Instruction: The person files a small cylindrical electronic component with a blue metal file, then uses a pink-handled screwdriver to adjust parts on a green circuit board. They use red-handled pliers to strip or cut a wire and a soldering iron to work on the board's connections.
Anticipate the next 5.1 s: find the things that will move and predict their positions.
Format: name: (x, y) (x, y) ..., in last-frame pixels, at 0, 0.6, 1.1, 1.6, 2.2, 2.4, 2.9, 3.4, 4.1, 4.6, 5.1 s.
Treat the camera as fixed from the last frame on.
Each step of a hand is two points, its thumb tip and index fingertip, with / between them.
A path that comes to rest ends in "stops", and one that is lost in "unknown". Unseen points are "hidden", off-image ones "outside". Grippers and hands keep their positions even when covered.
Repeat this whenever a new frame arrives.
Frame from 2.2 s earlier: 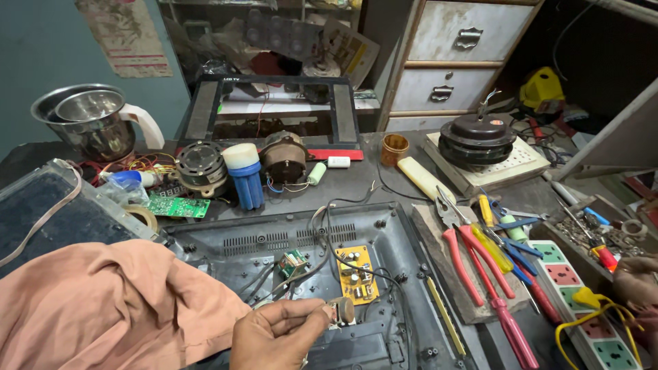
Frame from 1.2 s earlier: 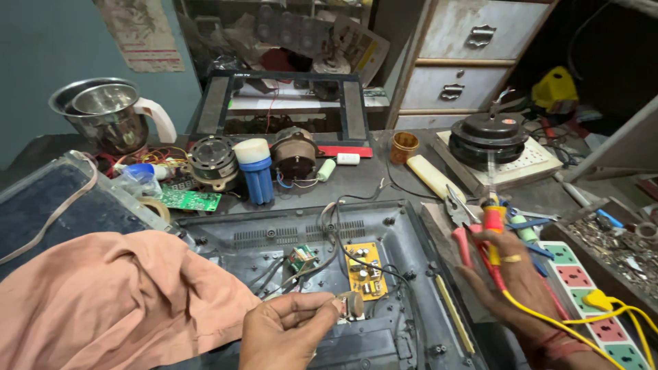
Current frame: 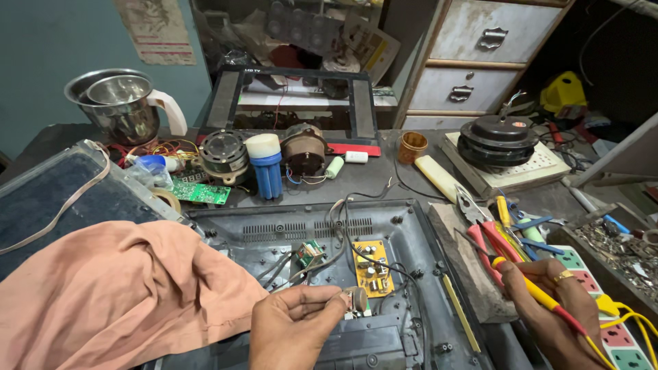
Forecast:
red and yellow soldering iron: (522, 285) (514, 292) (507, 276) (509, 289) (510, 286) (505, 277) (471, 309) (431, 346) (425, 304) (424, 342) (422, 345)
small cylindrical component with wires: (356, 299) (356, 303) (355, 306) (345, 299) (325, 268) (332, 274) stops
left hand: (345, 297)/(341, 296) (345, 297)/(341, 298) (345, 306)/(343, 302) (336, 296)/(329, 292) (316, 263)/(313, 259) (325, 271)/(322, 268) stops
right hand: (505, 273)/(511, 272) (494, 281)/(503, 273) (491, 273)/(501, 267) (485, 278)/(495, 267) (484, 275)/(495, 264) (492, 276)/(497, 264) (455, 293)/(459, 286) (416, 340)/(416, 329) (414, 304)/(417, 284) (411, 325)/(416, 317) (409, 330)/(414, 326)

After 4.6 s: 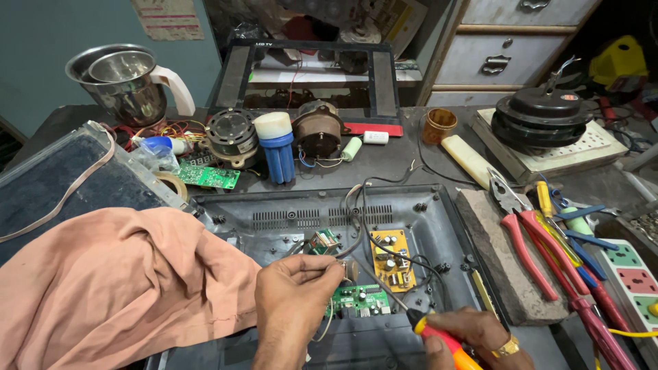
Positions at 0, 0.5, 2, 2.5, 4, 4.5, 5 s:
red and yellow soldering iron: (448, 345) (445, 349) (442, 346) (442, 346) (446, 345) (450, 338) (453, 314)
right hand: (433, 327)/(440, 319) (432, 332)/(437, 328) (431, 331)/(434, 327) (428, 330)/(433, 328) (433, 329)/(439, 324) (437, 324)/(440, 317) (441, 305)/(445, 290)

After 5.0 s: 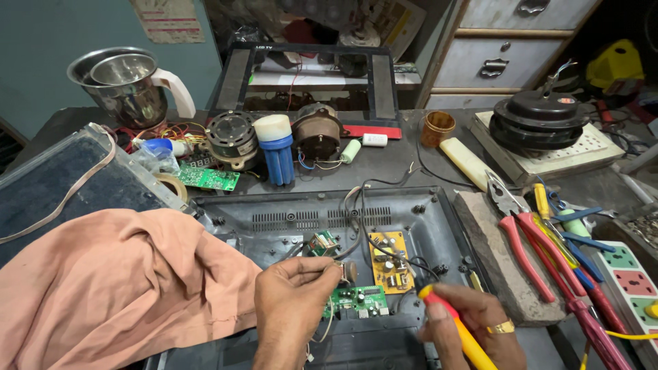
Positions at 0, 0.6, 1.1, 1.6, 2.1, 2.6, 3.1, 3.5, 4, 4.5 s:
red and yellow soldering iron: (450, 317) (423, 289) (427, 289) (429, 286) (429, 286) (428, 288) (428, 291) (424, 292) (451, 288) (456, 325)
small cylindrical component with wires: (347, 272) (373, 281) (382, 280) (386, 276) (389, 279) (385, 279) (382, 282) (378, 283) (351, 272) (339, 269)
left hand: (338, 265)/(334, 264) (356, 275)/(357, 276) (375, 298)/(364, 259) (374, 285)/(375, 275) (378, 290)/(381, 274) (370, 291)/(369, 272) (370, 295)/(367, 281) (368, 293)/(359, 277) (345, 279)/(335, 262) (333, 268)/(324, 259)
right hand: (439, 307)/(442, 292) (386, 309)/(405, 276) (395, 301)/(406, 268) (395, 298)/(408, 265) (396, 298)/(407, 266) (397, 300)/(406, 268) (397, 301)/(406, 271) (394, 305)/(402, 275) (441, 278)/(422, 256) (451, 318)/(443, 303)

